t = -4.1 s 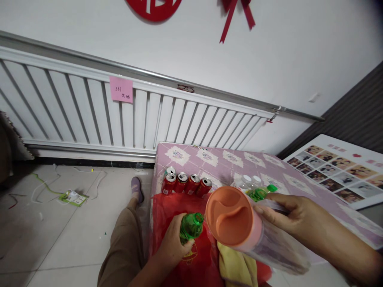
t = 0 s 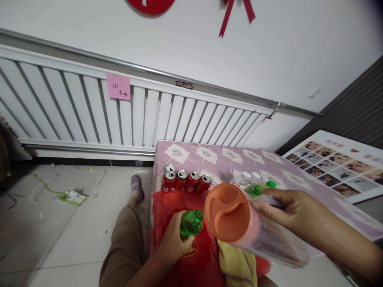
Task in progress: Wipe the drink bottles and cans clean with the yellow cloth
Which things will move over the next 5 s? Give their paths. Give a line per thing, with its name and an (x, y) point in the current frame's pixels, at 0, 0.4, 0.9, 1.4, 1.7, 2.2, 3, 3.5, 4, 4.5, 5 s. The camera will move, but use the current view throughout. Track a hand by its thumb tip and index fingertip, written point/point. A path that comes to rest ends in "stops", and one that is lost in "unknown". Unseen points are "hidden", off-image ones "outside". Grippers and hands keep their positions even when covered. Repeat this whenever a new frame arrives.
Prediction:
clear pitcher with orange lid: hidden hidden (244, 222) (238, 201) (225, 200) (221, 201) (221, 198) stops
green bottle cap: hidden hidden hidden (251, 238) (251, 238) (251, 238) (247, 236) (257, 235) (237, 233) (206, 212) (202, 215)
left hand: (189, 238)/(186, 212) (189, 238)/(187, 212) (188, 238)/(186, 213) (187, 238)/(184, 214) (187, 236)/(183, 213) (188, 235)/(181, 215) (198, 235)/(186, 210) (194, 235)/(184, 215) (187, 236)/(184, 214) stops

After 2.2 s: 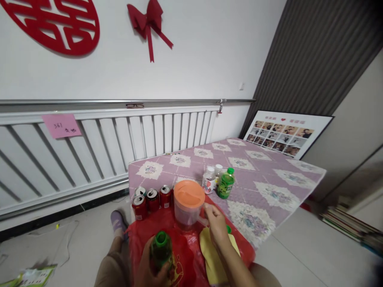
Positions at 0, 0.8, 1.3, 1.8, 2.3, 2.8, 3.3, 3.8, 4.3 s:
green bottle cap: (229, 230) (226, 228) (231, 224) (198, 236) (162, 229) (162, 233) (158, 234) (158, 234) (172, 233)
left hand: (165, 260)/(155, 240) (169, 256)/(156, 232) (168, 257)/(157, 239) (165, 261)/(159, 236) stops
right hand: (205, 204)/(200, 209) (224, 230)/(222, 225) (226, 223)/(224, 220) (196, 236)/(196, 230) (160, 230)/(164, 224) (163, 236)/(161, 228) (160, 239)/(152, 238) (155, 240)/(157, 246) (160, 243)/(157, 219)

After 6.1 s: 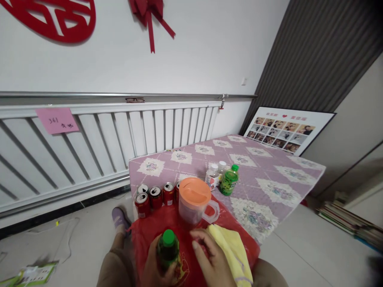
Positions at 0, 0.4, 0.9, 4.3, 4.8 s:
green bottle cap: (169, 237) (166, 237) (164, 230) (163, 227) (164, 232)
yellow cloth: (232, 254) (227, 253) (228, 253) (188, 262) (182, 264)
left hand: (170, 255)/(163, 240) (169, 260)/(160, 239) (169, 257)/(158, 234) (170, 256)/(159, 229) (175, 271)/(173, 230)
right hand: (196, 241)/(190, 237) (212, 248)/(219, 230) (214, 248)/(218, 232) (181, 246)/(176, 239) (177, 250)/(174, 234)

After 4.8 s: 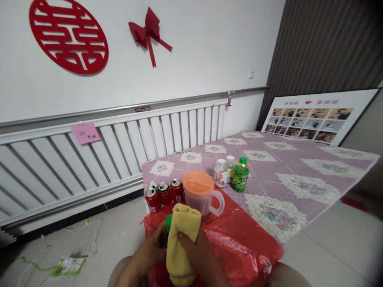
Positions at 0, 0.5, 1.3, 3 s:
yellow cloth: (183, 242) (193, 244) (188, 243) (189, 249)
left hand: (179, 254)/(178, 219) (174, 247)/(166, 214) (172, 241)/(173, 221) (169, 239)/(168, 214)
right hand: (179, 233)/(178, 221) (187, 231)/(186, 225) (182, 228)/(180, 224) (184, 232)/(181, 227)

